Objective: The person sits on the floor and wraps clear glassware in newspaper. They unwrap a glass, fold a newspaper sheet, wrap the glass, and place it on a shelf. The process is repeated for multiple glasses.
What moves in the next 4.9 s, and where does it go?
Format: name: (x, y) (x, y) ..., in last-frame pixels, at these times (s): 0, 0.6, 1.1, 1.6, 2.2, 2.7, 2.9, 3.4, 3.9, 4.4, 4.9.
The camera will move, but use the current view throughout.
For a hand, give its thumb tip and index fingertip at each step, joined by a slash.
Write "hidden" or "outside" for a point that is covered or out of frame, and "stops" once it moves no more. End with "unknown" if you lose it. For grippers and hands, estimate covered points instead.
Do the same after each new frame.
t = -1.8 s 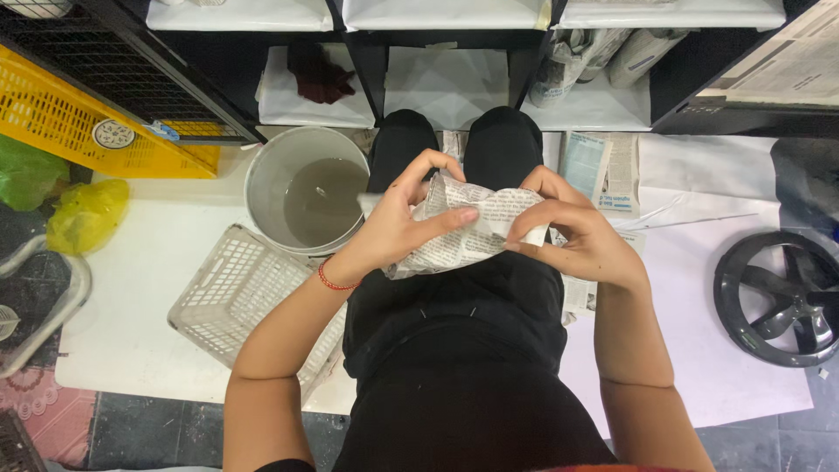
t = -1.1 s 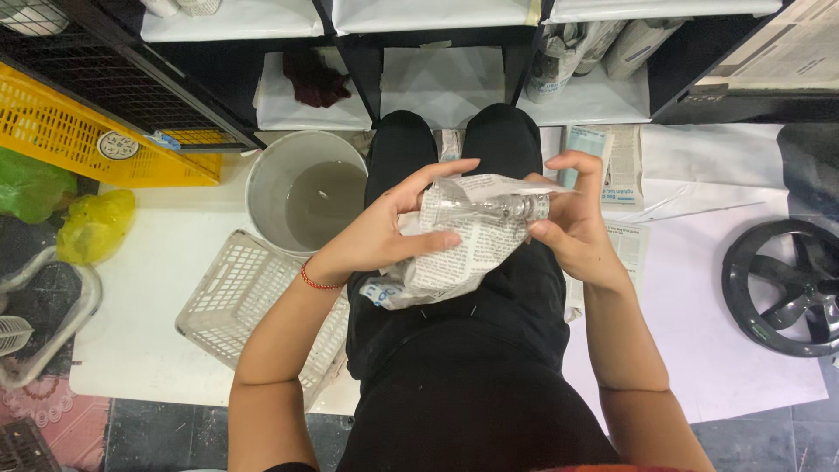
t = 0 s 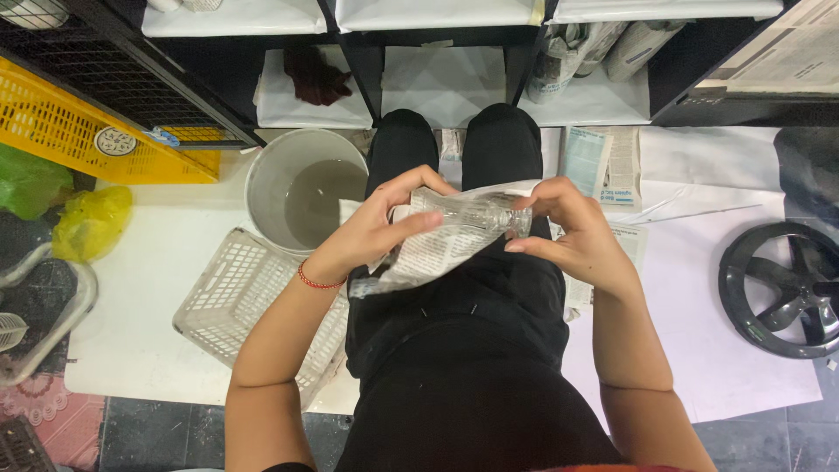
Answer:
newspaper piece with black headlines: (448, 240) (460, 230) (468, 252) (467, 241) (481, 240) (485, 230) (488, 231) (484, 225) (481, 223) (465, 239) (460, 222)
newspaper piece with blue droplet logo: (359, 229) (356, 207) (368, 230) (381, 213) (407, 235) (388, 200) (373, 214) (365, 229) (375, 244) (374, 299) (371, 286)
left hand: (443, 220)/(453, 203) (439, 196)/(450, 196) (455, 248)/(459, 214) (458, 241)/(463, 209) (447, 255)/(454, 226) (476, 238)/(441, 231) (466, 239)/(451, 187) (465, 228)/(468, 201) (456, 221)/(467, 204) (451, 210)/(469, 210) (444, 204)/(461, 184)
right hand: (510, 250)/(525, 205) (519, 245)/(528, 194) (523, 264)/(523, 191) (554, 177)/(538, 170) (529, 258)/(533, 238) (524, 240)/(527, 231) (518, 236)/(520, 206) (514, 243)/(519, 208) (514, 238)/(519, 216) (522, 250)/(511, 236) (516, 232)/(501, 199)

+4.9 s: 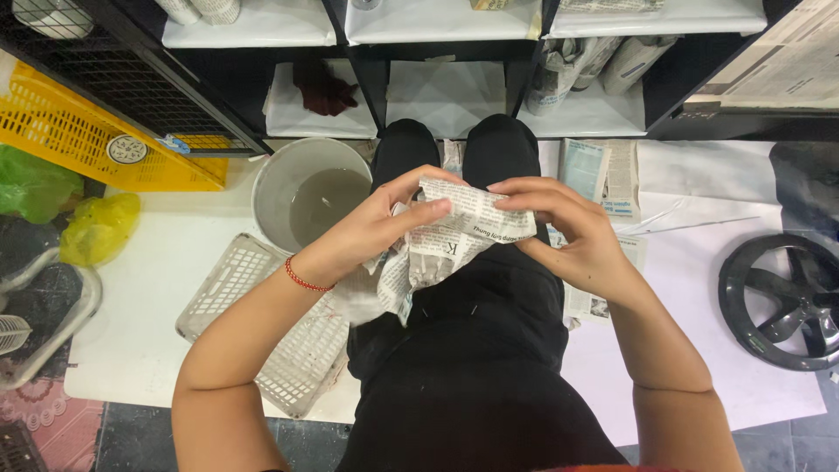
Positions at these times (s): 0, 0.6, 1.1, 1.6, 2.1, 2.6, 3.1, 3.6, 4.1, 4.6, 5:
clear stemmed glass: (477, 215) (481, 221) (482, 225) (479, 214) (488, 213) (490, 220) (488, 213) (489, 207) (496, 213) (502, 214) (489, 234)
newspaper piece with black headlines: (461, 227) (468, 240) (477, 227) (473, 241) (480, 223) (478, 233) (478, 223) (476, 208) (483, 206) (502, 214) (497, 235)
newspaper piece with blue droplet logo: (375, 288) (371, 281) (379, 273) (368, 239) (348, 220) (369, 284) (380, 291) (394, 286) (396, 272) (378, 222) (403, 219)
left hand: (445, 209)/(462, 191) (456, 245)/(468, 209) (456, 235)/(475, 208) (446, 244)/(465, 198) (446, 245)/(453, 200) (434, 245)/(451, 236) (442, 222)/(463, 190) (450, 207)/(462, 193) (455, 219)/(471, 198) (479, 255)/(479, 202) (507, 262)/(508, 213)
right hand: (515, 237)/(500, 204) (501, 244)/(515, 212) (510, 268)/(527, 202) (514, 244)/(504, 204) (519, 239)/(528, 201) (507, 267)/(525, 209) (503, 253)/(521, 200) (513, 236)/(507, 210) (523, 254)/(510, 236) (542, 227)/(538, 220) (545, 238)/(523, 228)

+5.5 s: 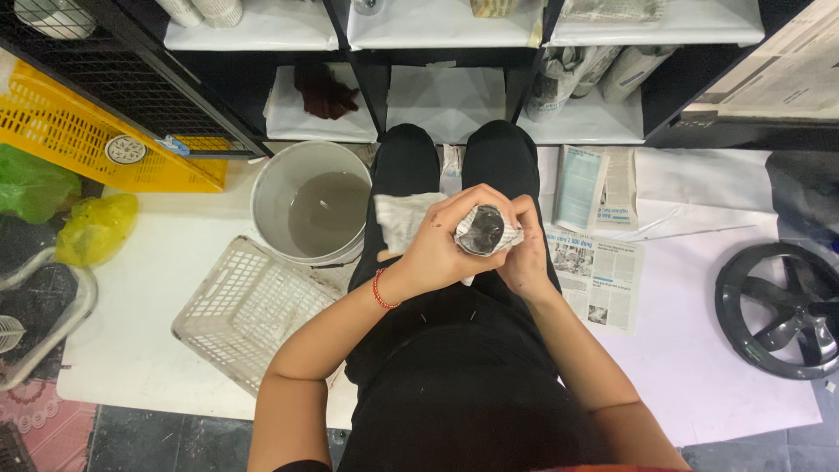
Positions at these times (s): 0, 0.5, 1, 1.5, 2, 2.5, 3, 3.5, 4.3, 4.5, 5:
clear stemmed glass: (484, 231) (440, 179) (426, 72) (440, 6) outside outside outside outside stops
newspaper piece with black headlines: (490, 231) (439, 182) (425, 63) outside outside outside outside outside stops
newspaper piece with blue droplet logo: (405, 219) (375, 169) (356, 118) (300, 30) (297, 19) (291, 68) (302, 101) (362, 174) (446, 183) (433, 185) (444, 157)
clear stemmed glass: (368, 7) (368, 7) (368, 7) (361, 12) (353, 18) (346, 23) (345, 55) (418, 118) (517, 211) (526, 206) (534, 205)
left hand: (511, 253)/(509, 223) (466, 206)/(462, 169) (413, 50)/(392, 11) outside outside (364, 39)/(338, 7) (371, 63)/(339, 35) (434, 137)/(421, 86) (357, 176)/(397, 125) (422, 210)/(399, 133) (425, 161)/(401, 147)
right hand: (525, 230)/(502, 216) (460, 208)/(452, 180) (437, 92)/(435, 66) (432, 25)/(450, 8) outside outside (362, 1)/outside (446, 143)/(443, 119) (468, 217)/(500, 219) (472, 223)/(505, 217) (517, 197)/(543, 177)

